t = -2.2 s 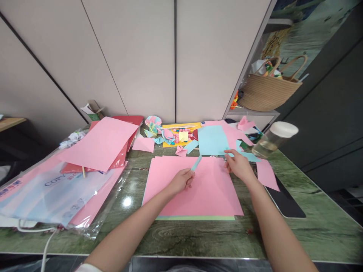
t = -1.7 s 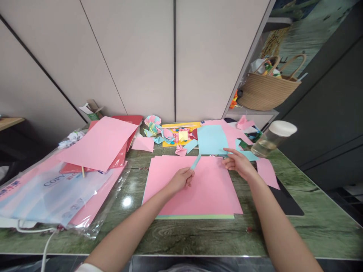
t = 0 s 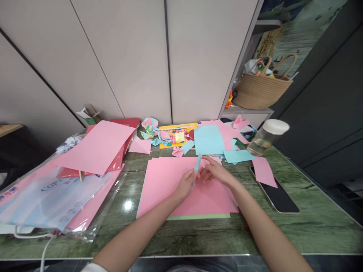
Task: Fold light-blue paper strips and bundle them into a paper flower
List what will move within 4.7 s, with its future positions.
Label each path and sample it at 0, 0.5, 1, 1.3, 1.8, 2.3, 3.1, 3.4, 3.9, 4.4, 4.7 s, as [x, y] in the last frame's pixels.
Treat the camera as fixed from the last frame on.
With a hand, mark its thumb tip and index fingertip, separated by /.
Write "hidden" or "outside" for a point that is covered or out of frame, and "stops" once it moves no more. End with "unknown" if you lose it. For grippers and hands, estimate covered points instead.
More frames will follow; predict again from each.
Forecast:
pleated blue and pink paper bundle: [196, 169] [194, 169] [188, 169] [184, 167] [186, 167] [188, 167] [188, 162] [190, 165] [197, 170] [195, 170] [186, 163]
left hand: [197, 171]/[198, 179] [196, 169]/[197, 176] [191, 166]/[192, 173] [188, 167]/[189, 171] [188, 167]/[189, 172] [191, 167]/[191, 173] [186, 167]/[189, 172] [185, 170]/[187, 171] [191, 176]/[192, 179] [194, 174]/[197, 180] [187, 165]/[188, 174]
right hand: [206, 170]/[199, 158] [201, 174]/[191, 166] [202, 174]/[190, 163] [206, 171]/[193, 164] [204, 173]/[191, 162] [208, 175]/[202, 173] [211, 157]/[208, 151] [201, 168]/[200, 153] [201, 177]/[197, 163] [193, 179]/[190, 178] [196, 172]/[197, 179]

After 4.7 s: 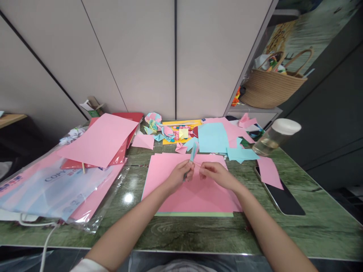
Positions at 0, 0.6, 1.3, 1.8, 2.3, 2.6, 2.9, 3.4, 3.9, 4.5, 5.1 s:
pleated blue and pink paper bundle: [191, 160] [183, 154] [192, 161] [202, 174] [191, 162] [188, 161] [187, 158] [194, 163] [196, 162] [196, 165] [202, 174]
left hand: [192, 162]/[192, 171] [185, 158]/[189, 166] [185, 163]/[189, 164] [196, 174]/[196, 180] [192, 163]/[194, 172] [189, 161]/[192, 168] [188, 160]/[191, 167] [192, 165]/[191, 174] [191, 167]/[192, 174] [188, 169]/[189, 171] [195, 176]/[197, 182]
right hand: [201, 170]/[201, 177] [213, 158]/[205, 153] [205, 181]/[200, 151] [208, 162]/[210, 168] [210, 170]/[211, 175] [208, 177]/[211, 183] [210, 161]/[203, 155] [203, 166]/[200, 151] [201, 168]/[203, 148] [205, 163]/[203, 155] [209, 167]/[200, 171]

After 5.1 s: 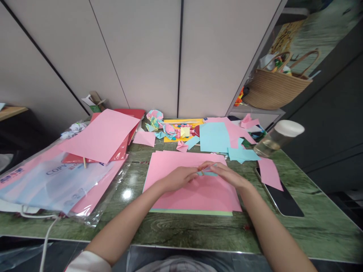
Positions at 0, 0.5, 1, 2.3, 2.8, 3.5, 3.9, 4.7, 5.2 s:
pleated blue and pink paper bundle: [203, 173] [198, 163] [196, 161] [200, 164] [198, 162] [196, 167] [205, 170] [198, 169] [194, 168]
left hand: [196, 174]/[198, 180] [198, 166]/[197, 176] [196, 163]/[196, 172] [199, 168]/[199, 177] [194, 166]/[195, 171] [188, 171]/[192, 172] [199, 172]/[202, 178] [201, 170]/[204, 177] [196, 168]/[198, 172]
right hand: [210, 166]/[201, 169] [205, 165]/[204, 169] [203, 164]/[204, 170] [216, 157]/[219, 145] [206, 163]/[207, 148] [204, 166]/[198, 163] [214, 170]/[208, 176] [200, 167]/[201, 172] [204, 172]/[202, 173]

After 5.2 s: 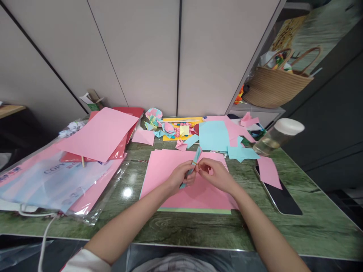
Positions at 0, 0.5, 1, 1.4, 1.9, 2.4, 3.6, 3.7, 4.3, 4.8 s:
pleated blue and pink paper bundle: [192, 166] [193, 169] [197, 174] [193, 173] [194, 172] [191, 170] [192, 164] [194, 165] [196, 163] [197, 164]
left hand: [195, 166]/[196, 170] [196, 165]/[201, 171] [202, 169]/[205, 175] [197, 167]/[200, 172] [198, 165]/[199, 172] [194, 164]/[197, 167] [195, 167]/[194, 169] [196, 168]/[195, 170] [195, 166]/[194, 163] [196, 167]/[198, 165]
right hand: [203, 171]/[200, 171] [213, 171]/[211, 173] [207, 163]/[210, 173] [203, 163]/[204, 173] [207, 169]/[206, 171] [210, 175]/[210, 177] [198, 168]/[195, 157] [198, 167]/[195, 159] [198, 164]/[197, 166] [199, 164]/[197, 160]

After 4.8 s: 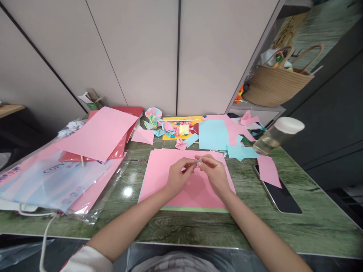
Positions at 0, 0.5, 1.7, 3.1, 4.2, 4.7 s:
pleated blue and pink paper bundle: [196, 163] [195, 170] [184, 174] [189, 167] [191, 168] [192, 168]
left hand: [196, 166]/[198, 164] [195, 168]/[199, 168] [194, 163]/[194, 163] [190, 158]/[190, 157] stops
right hand: [199, 163]/[197, 159] [204, 158]/[197, 167] [202, 177]/[200, 177] [189, 170]/[190, 173] [192, 168]/[189, 173] [192, 168]/[189, 173]

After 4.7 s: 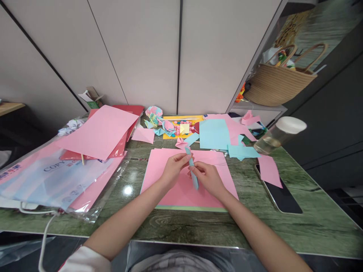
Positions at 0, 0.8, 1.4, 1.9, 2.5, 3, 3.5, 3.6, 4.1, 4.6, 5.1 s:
pleated blue and pink paper bundle: [192, 168] [193, 167] [193, 167] [192, 167] [192, 167] [192, 168] [193, 166] [190, 168] [189, 175] [189, 173] [192, 165]
left hand: [190, 157]/[193, 157] [190, 158]/[194, 158] [191, 158]/[194, 160] [188, 154]/[193, 153] [193, 160]/[197, 160] [190, 157]/[193, 157] [191, 157]/[196, 159] [190, 156]/[195, 159] [195, 163]/[197, 169] [196, 163]/[196, 168] [196, 161]/[197, 165]
right hand: [193, 167]/[190, 172] [194, 167]/[190, 172] [193, 167]/[190, 172] [193, 168]/[190, 172] [193, 168]/[190, 172] [193, 170]/[190, 173] [194, 168]/[193, 172] [197, 166]/[195, 170] [202, 165]/[198, 164] [205, 165]/[202, 166] [203, 166]/[202, 165]

